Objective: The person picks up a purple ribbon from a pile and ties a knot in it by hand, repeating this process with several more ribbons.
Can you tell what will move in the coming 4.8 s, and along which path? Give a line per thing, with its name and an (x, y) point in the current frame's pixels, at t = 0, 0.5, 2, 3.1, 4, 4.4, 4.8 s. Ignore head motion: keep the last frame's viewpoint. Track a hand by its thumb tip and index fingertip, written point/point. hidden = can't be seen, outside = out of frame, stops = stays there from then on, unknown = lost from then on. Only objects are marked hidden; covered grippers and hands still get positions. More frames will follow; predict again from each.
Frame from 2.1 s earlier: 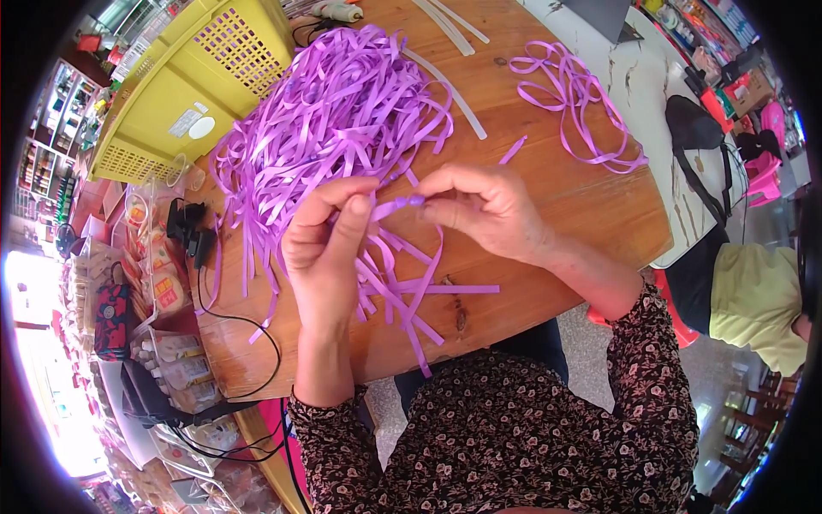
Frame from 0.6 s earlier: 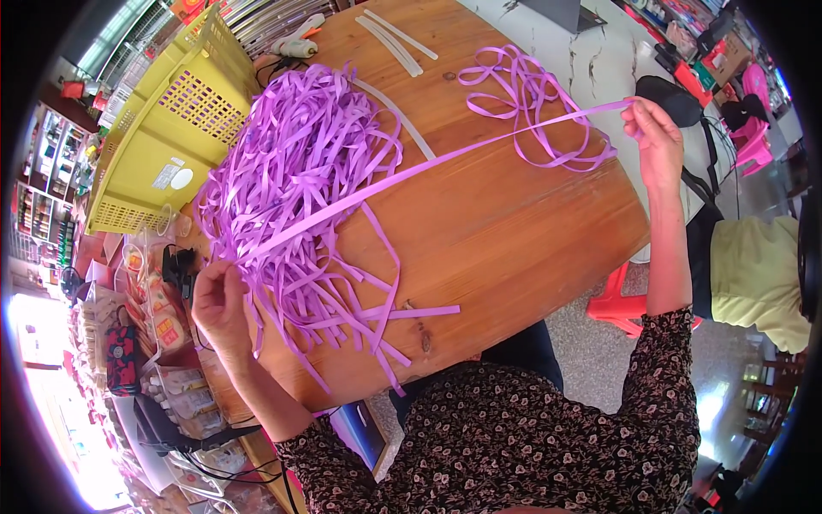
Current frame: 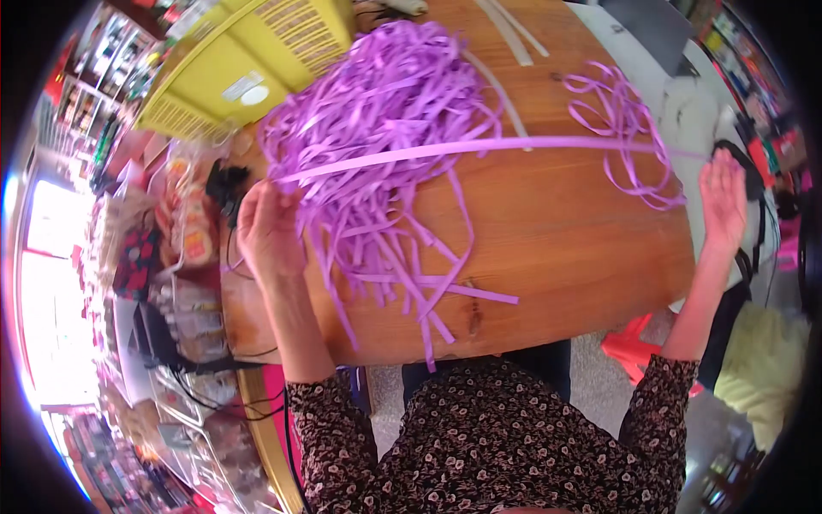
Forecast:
purple ribbon with small clasps: (495, 143) (490, 175) (454, 246) (441, 243) (444, 240) (457, 240) (461, 242)
left hand: (263, 190)/(265, 186) (297, 196)/(299, 184) (441, 250)/(442, 236) (428, 249)/(436, 236) (430, 247)/(437, 231) (435, 239)/(448, 223) (452, 231)/(452, 197)
right hand: (735, 174)/(729, 154) (701, 142)/(696, 115) (461, 253)/(450, 238) (458, 249)/(446, 224) (468, 246)/(457, 227) (472, 234)/(466, 215) (466, 225)/(457, 193)

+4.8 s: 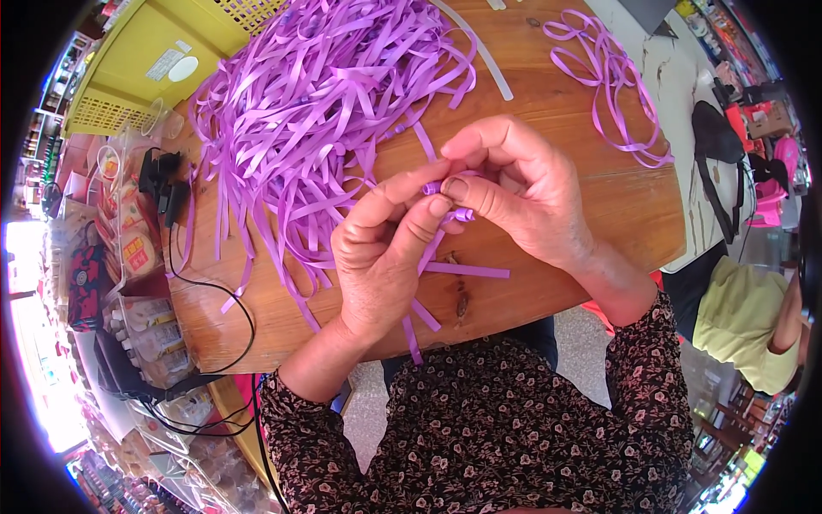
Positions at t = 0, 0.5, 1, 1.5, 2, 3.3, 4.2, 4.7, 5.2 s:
purple ribbon with small clasps: (452, 213) (451, 172) (443, 167) (444, 151) (446, 240) (411, 180) (560, 170) (506, 163) (501, 178)
left hand: (439, 200)/(435, 156) (427, 159)/(425, 120) (433, 163)/(431, 125) (415, 141)/(417, 117) (335, 100)/(346, 83) (121, 114)/(142, 85) (464, 156)/(472, 135) (492, 175)/(500, 162) (501, 193)/(506, 167)
right hand: (458, 192)/(445, 151) (463, 200)/(456, 168) (465, 196)/(465, 163) (492, 164)/(485, 139) (476, 187)/(474, 172) (574, 215)/(567, 207) (651, 139)/(643, 116) (539, 191)/(527, 180) (521, 193)/(517, 167)

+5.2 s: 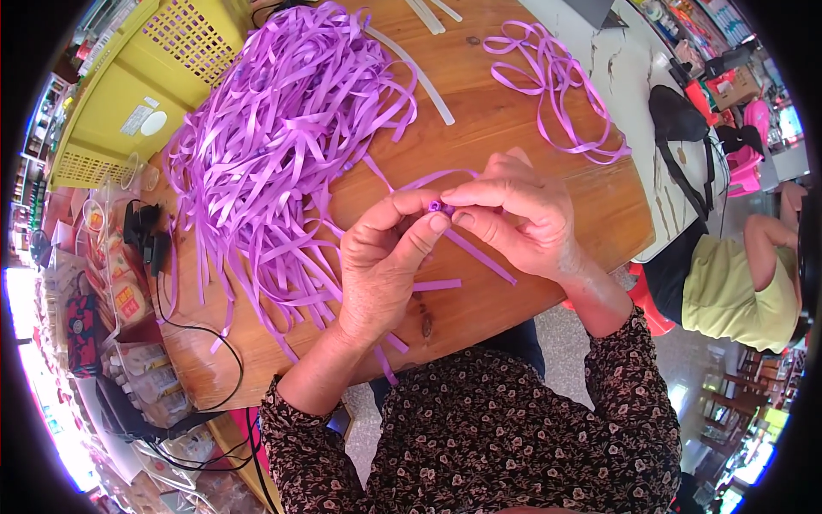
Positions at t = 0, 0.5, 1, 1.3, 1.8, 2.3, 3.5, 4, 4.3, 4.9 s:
right hand: (462, 216)/(451, 193) (463, 212)/(454, 180) (458, 216)/(453, 199) (456, 214)/(452, 195) (454, 214)/(450, 201) (468, 206)/(461, 197) (473, 210)/(457, 202) (474, 213)/(462, 198) (471, 211)/(461, 199) (473, 209)/(468, 195)

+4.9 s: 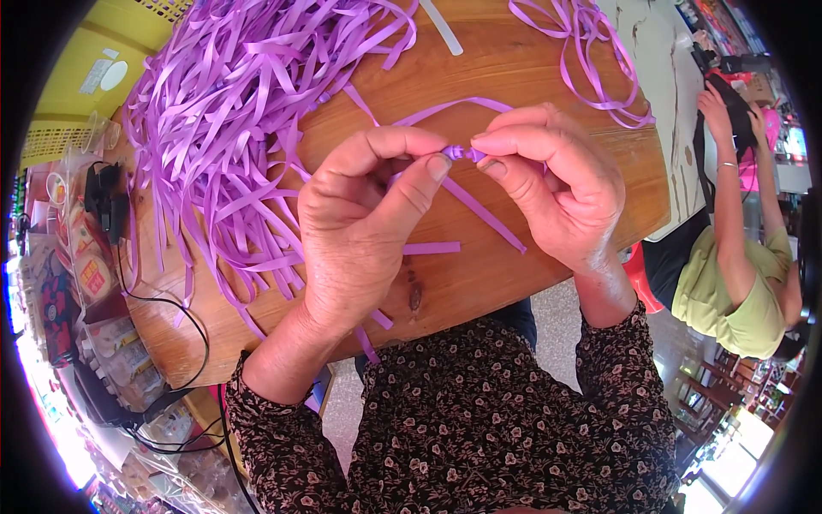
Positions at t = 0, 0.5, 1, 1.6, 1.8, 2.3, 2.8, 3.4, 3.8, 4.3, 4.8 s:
purple ribbon with small clasps: (461, 153) (459, 160) (465, 172) (469, 168) (469, 167) (470, 168) (454, 160) (470, 168) (465, 170) (470, 191) (471, 177)
left hand: (435, 169)/(436, 144) (441, 172)/(441, 147) (446, 185)/(448, 164) (444, 184)/(451, 155) (445, 177)/(449, 156) (437, 177)/(447, 158) (438, 171)/(433, 160) (438, 182)/(443, 165) (428, 179)/(437, 166) (443, 189)/(445, 179) (446, 191)/(448, 176)
right hand: (488, 160)/(484, 140) (486, 161)/(476, 144) (485, 175)/(483, 163) (490, 179)/(484, 156) (488, 178)/(482, 155) (494, 167)/(492, 150) (505, 172)/(499, 151) (496, 171)/(492, 150) (488, 172)/(488, 158) (485, 188)/(486, 176) (481, 190)/(478, 164)

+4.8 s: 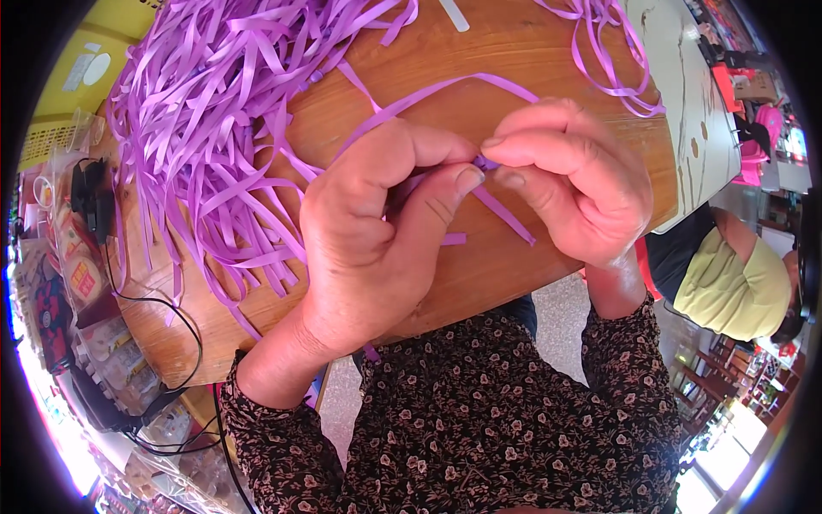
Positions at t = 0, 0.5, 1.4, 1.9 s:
left hand: (456, 178)/(459, 161) (455, 179)/(474, 155) (459, 163)/(459, 151) (464, 180)/(473, 141)

